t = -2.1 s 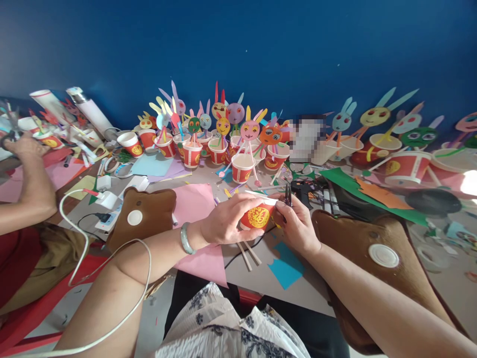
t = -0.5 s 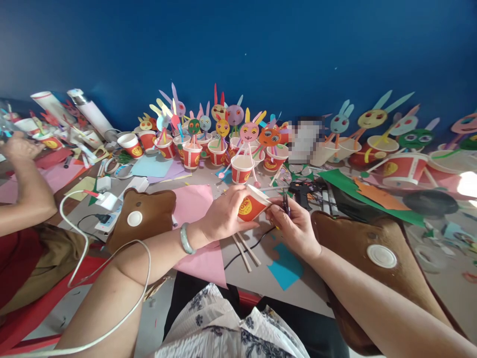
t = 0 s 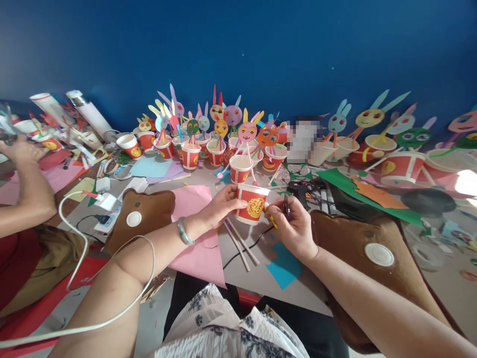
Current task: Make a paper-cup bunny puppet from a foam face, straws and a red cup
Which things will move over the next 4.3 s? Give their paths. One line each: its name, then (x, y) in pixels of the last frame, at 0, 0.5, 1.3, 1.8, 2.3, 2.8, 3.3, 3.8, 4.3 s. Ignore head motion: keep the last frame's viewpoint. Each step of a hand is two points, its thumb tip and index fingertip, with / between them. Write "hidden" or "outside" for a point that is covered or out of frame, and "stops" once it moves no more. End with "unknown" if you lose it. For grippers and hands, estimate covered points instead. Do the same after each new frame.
red paper cup with yellow emblem: (252, 204) (249, 207) (244, 198) (246, 198) (246, 198) (248, 201) (247, 202) stops
small black thread snips: (286, 207) (278, 212) (261, 208) stops
left hand: (249, 203)/(246, 191) (252, 209)/(248, 191) (247, 205)/(240, 185) (249, 208)/(242, 186) (249, 208)/(242, 186) (247, 211)/(247, 189) (250, 197)/(237, 200) (249, 203)/(240, 198) (248, 203)/(247, 201)
right hand: (271, 206)/(273, 208) (266, 211)/(265, 213) (260, 212)/(263, 222) (261, 211)/(265, 223) (260, 211)/(264, 222) (259, 210)/(262, 219) (259, 210)/(261, 219) (257, 211)/(263, 222) (256, 212)/(262, 222)

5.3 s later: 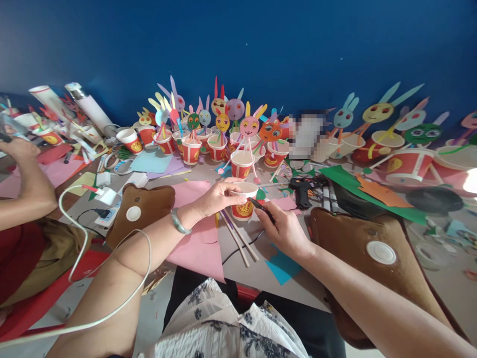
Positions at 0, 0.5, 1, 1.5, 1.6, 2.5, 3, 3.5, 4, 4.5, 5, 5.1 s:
red paper cup with yellow emblem: (243, 201) (243, 201) (242, 194) (242, 191) (243, 191) (242, 191) (242, 190) (243, 191) (243, 191) (242, 191) (244, 196) (244, 196)
left hand: (248, 199)/(246, 201) (248, 200)/(247, 201) (247, 200)/(243, 202) (246, 200)/(243, 203) (246, 200)/(244, 203) (247, 200)/(246, 203) (248, 200)/(245, 203) (249, 202)/(245, 204) (250, 202)/(242, 203) (250, 203)/(242, 201) (247, 189)/(248, 182) (248, 191)/(250, 183)

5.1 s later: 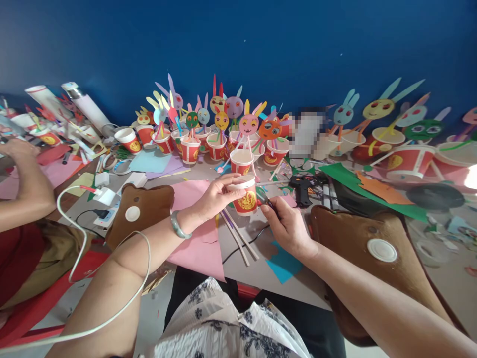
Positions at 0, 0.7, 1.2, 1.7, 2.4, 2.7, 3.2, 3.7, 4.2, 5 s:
red paper cup with yellow emblem: (244, 195) (245, 199) (245, 202) (246, 206) (245, 218) (246, 219) (245, 221) (249, 212) (239, 192) (239, 189)
left hand: (247, 190)/(250, 181) (250, 195)/(247, 193) (249, 196)/(247, 195) (251, 200)/(251, 197) (250, 216)/(255, 214) (250, 214)/(253, 212) (249, 216)/(249, 214) (253, 218)/(260, 184) (247, 199)/(241, 173) (243, 201)/(244, 169)
right hand: (263, 206)/(266, 211) (259, 210)/(258, 209) (263, 209)/(262, 206) (265, 210)/(264, 205) (261, 211)/(263, 206) (262, 210)/(264, 207) (261, 212)/(263, 209) (268, 204)/(271, 207) (261, 209)/(259, 204) (258, 208)/(257, 208)

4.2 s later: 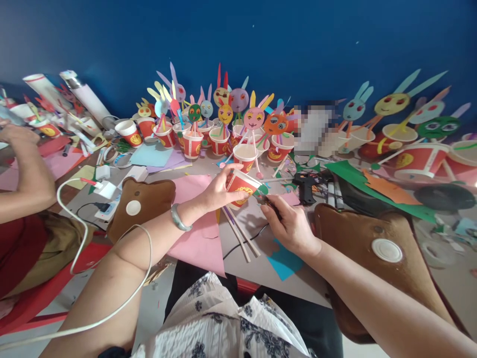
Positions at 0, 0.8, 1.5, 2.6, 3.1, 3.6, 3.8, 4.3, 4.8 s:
red paper cup with yellow emblem: (242, 188) (242, 185) (242, 187) (247, 193) (245, 190) (245, 185) (245, 186) (248, 193) (251, 198)
left hand: (250, 196)/(244, 168) (246, 197)/(248, 164) (246, 199)/(251, 170) (252, 198)/(250, 173) (252, 200)/(247, 172) (249, 200)/(250, 170) (248, 201)/(250, 170) (251, 206)/(253, 175) (254, 207)/(252, 179)
right hand: (264, 206)/(262, 201) (262, 205)/(259, 205) (262, 206)/(260, 211) (266, 211)/(260, 209) (265, 206)/(264, 207) (264, 207)/(262, 208) (263, 208)/(263, 213) (266, 209)/(264, 212) (267, 209)/(264, 207)

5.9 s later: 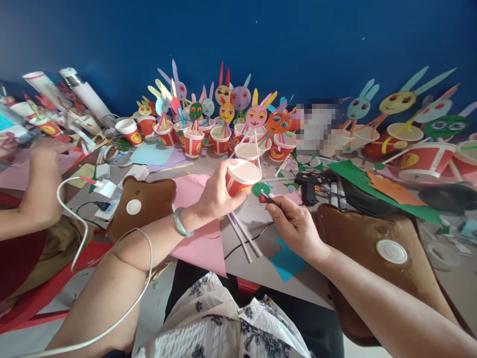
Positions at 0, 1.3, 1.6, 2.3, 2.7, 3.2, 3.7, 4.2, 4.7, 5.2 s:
red paper cup with yellow emblem: (242, 179) (245, 190) (249, 192) (249, 192) (249, 195) (250, 197) (252, 199) (251, 191) (252, 189) (258, 185)
left hand: (251, 191)/(238, 164) (255, 194)/(245, 176) (256, 193)/(248, 175) (255, 202)/(249, 176) (256, 203)/(249, 178) (258, 204)/(250, 180) (252, 201)/(250, 182) (258, 198)/(240, 186) (261, 201)/(256, 198) (262, 199)/(261, 204)

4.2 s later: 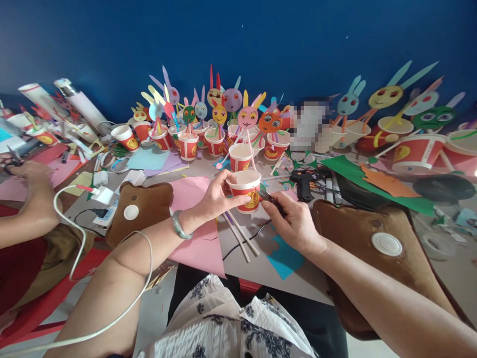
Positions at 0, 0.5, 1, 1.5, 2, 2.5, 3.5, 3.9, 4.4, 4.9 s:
red paper cup with yellow emblem: (244, 191) (246, 189) (251, 185) (254, 186) (251, 187) (250, 187) (250, 188) (251, 188) (253, 190) (253, 195)
left hand: (252, 198)/(234, 186) (255, 201)/(250, 197) (255, 199)/(255, 203) (254, 202)/(258, 203) (253, 205)/(255, 200) (252, 205)/(255, 196) (250, 206)/(260, 195) (252, 208)/(260, 197) (253, 207)/(250, 206) (250, 202)/(248, 206)

